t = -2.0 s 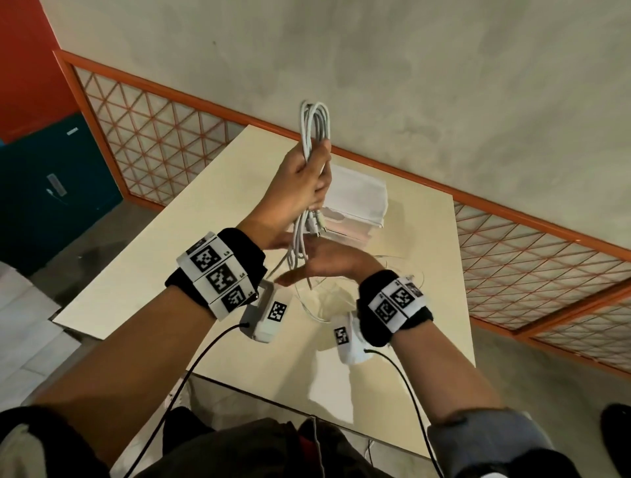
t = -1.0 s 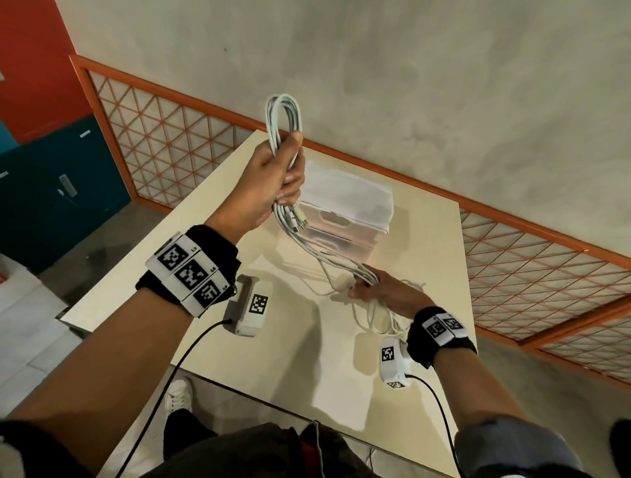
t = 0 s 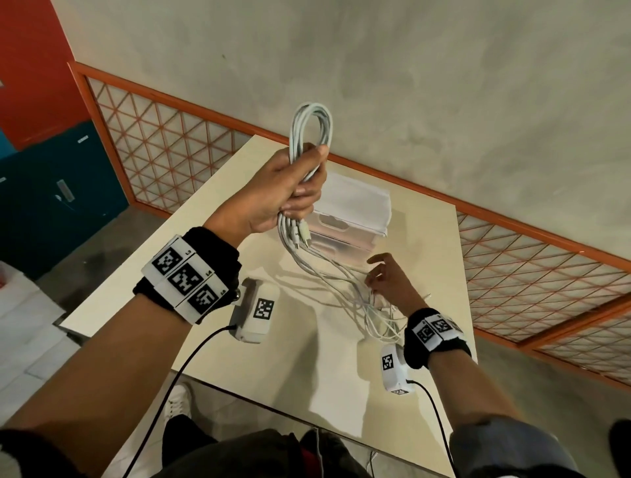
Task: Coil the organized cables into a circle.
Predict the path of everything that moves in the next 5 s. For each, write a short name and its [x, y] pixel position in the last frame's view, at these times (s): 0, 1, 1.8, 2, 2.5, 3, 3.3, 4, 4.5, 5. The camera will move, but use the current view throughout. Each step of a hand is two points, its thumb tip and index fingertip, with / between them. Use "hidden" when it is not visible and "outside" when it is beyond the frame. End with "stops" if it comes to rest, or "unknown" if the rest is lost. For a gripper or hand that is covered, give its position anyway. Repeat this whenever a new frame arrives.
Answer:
bundle of white cables: [298, 207] [308, 212] [271, 204] [283, 208] [318, 212] [321, 222] [316, 225] [319, 245] [329, 257] [330, 243]
left hand: [325, 148]/[319, 173] [327, 159]/[324, 185] [277, 143]/[277, 167] [296, 165]/[288, 190] [331, 181]/[337, 212] [339, 192]/[338, 226] [338, 205]/[331, 226] [322, 191]/[336, 247] [354, 208]/[354, 265] [356, 238]/[355, 252]
right hand: [373, 284]/[366, 269] [324, 286]/[324, 241] [324, 250]/[329, 280] [336, 239]/[335, 254] [336, 204]/[335, 208] [329, 210]/[341, 199] [342, 209]/[354, 228] [340, 197]/[361, 190] [350, 196]/[358, 177] [358, 175]/[371, 201]

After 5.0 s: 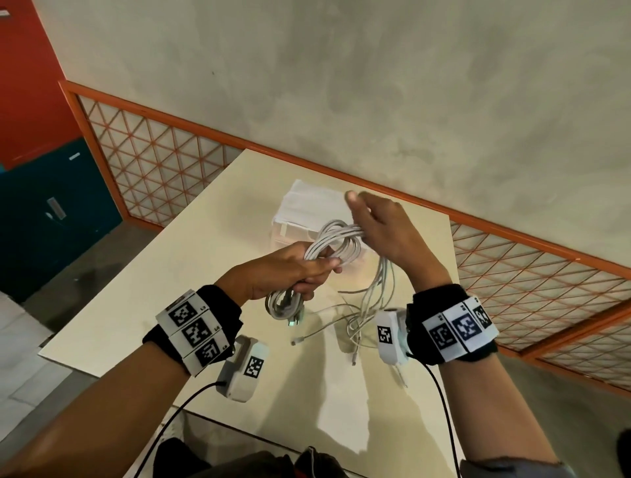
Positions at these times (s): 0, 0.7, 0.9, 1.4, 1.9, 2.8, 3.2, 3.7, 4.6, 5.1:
bundle of white cables: [314, 266] [311, 253] [310, 251] [268, 204] [254, 212] [279, 225] [307, 232] [315, 247] [301, 278] [304, 292]
left hand: [341, 260]/[339, 274] [332, 233]/[329, 247] [333, 231]/[334, 241] [282, 178]/[289, 194] [256, 179]/[267, 199] [295, 191]/[289, 209] [326, 204]/[324, 225] [336, 215]/[341, 243] [314, 216]/[323, 277] [346, 260]/[327, 290]
right hand: [340, 195]/[355, 221] [337, 222]/[326, 259] [331, 219]/[320, 245] [320, 253]/[335, 293] [283, 271]/[277, 283] [333, 262]/[339, 259] [320, 236]/[330, 224] [320, 245]/[331, 226] [322, 242]/[334, 235] [315, 246]/[342, 233]

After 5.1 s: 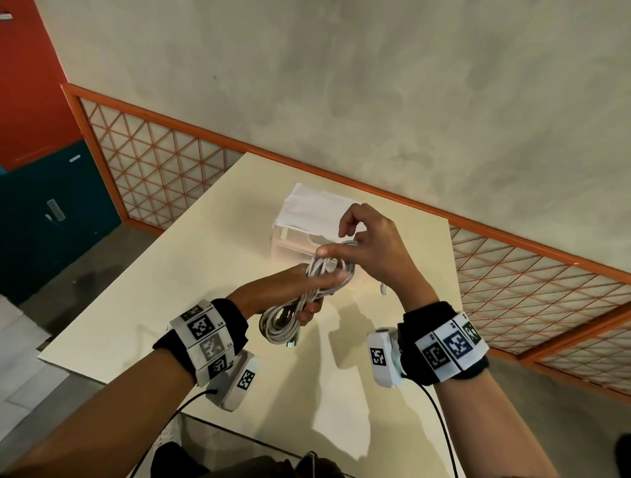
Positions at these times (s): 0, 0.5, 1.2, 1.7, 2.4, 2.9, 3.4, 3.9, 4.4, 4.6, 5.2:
bundle of white cables: [306, 296] [305, 278] [308, 265] [308, 271] [316, 264] [313, 271] [315, 273] [318, 281] [310, 288] [306, 284] [307, 290]
left hand: [347, 263]/[328, 294] [327, 259]/[317, 273] [329, 251]/[337, 245] [331, 259]/[337, 252] [341, 253]/[347, 253] [334, 257]/[339, 250] [333, 259]/[339, 253] [333, 260]/[333, 230] [323, 239]/[319, 235] [323, 218]/[315, 231] [323, 227]/[312, 239]
right hand: [317, 249]/[343, 237] [342, 247]/[355, 240] [335, 237]/[329, 232] [327, 251]/[330, 241] [327, 244]/[298, 260] [292, 289]/[292, 291] [288, 285]/[296, 282] [295, 289]/[302, 293] [282, 300]/[294, 301] [279, 299]/[290, 303] [282, 305]/[288, 311]

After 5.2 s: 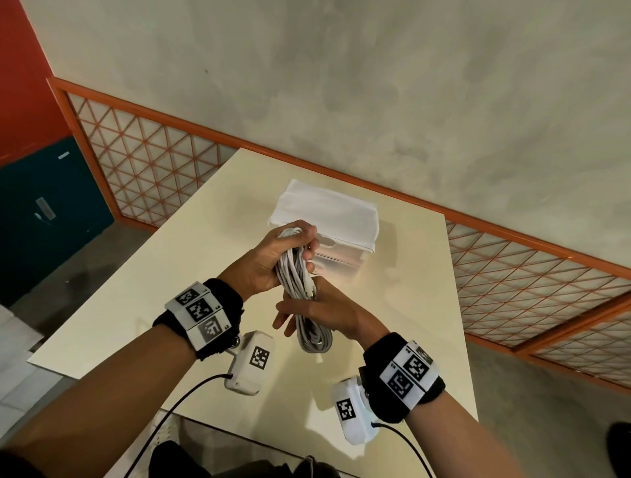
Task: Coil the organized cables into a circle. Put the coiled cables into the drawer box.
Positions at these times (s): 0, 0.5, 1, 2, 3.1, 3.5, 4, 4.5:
bundle of white cables: [303, 290] [312, 294] [318, 306] [333, 274] [319, 274] [312, 267] stops
clear plastic drawer: [325, 265] [325, 265] [325, 265] [306, 273] [302, 276] [302, 274] [302, 273] [311, 268]
left hand: [318, 226]/[308, 238] [312, 217]/[303, 242] [323, 246]/[325, 259] [297, 279]/[307, 293] [295, 284]/[308, 299] [296, 281]/[309, 297] [294, 281]/[309, 296] [299, 265]/[308, 276]
right hand: [278, 306]/[284, 311] [285, 279]/[291, 307] [303, 282]/[305, 314] [318, 263]/[329, 288] [306, 260]/[311, 269] [308, 261]/[323, 262] [307, 266]/[331, 255] [322, 273]/[332, 264]

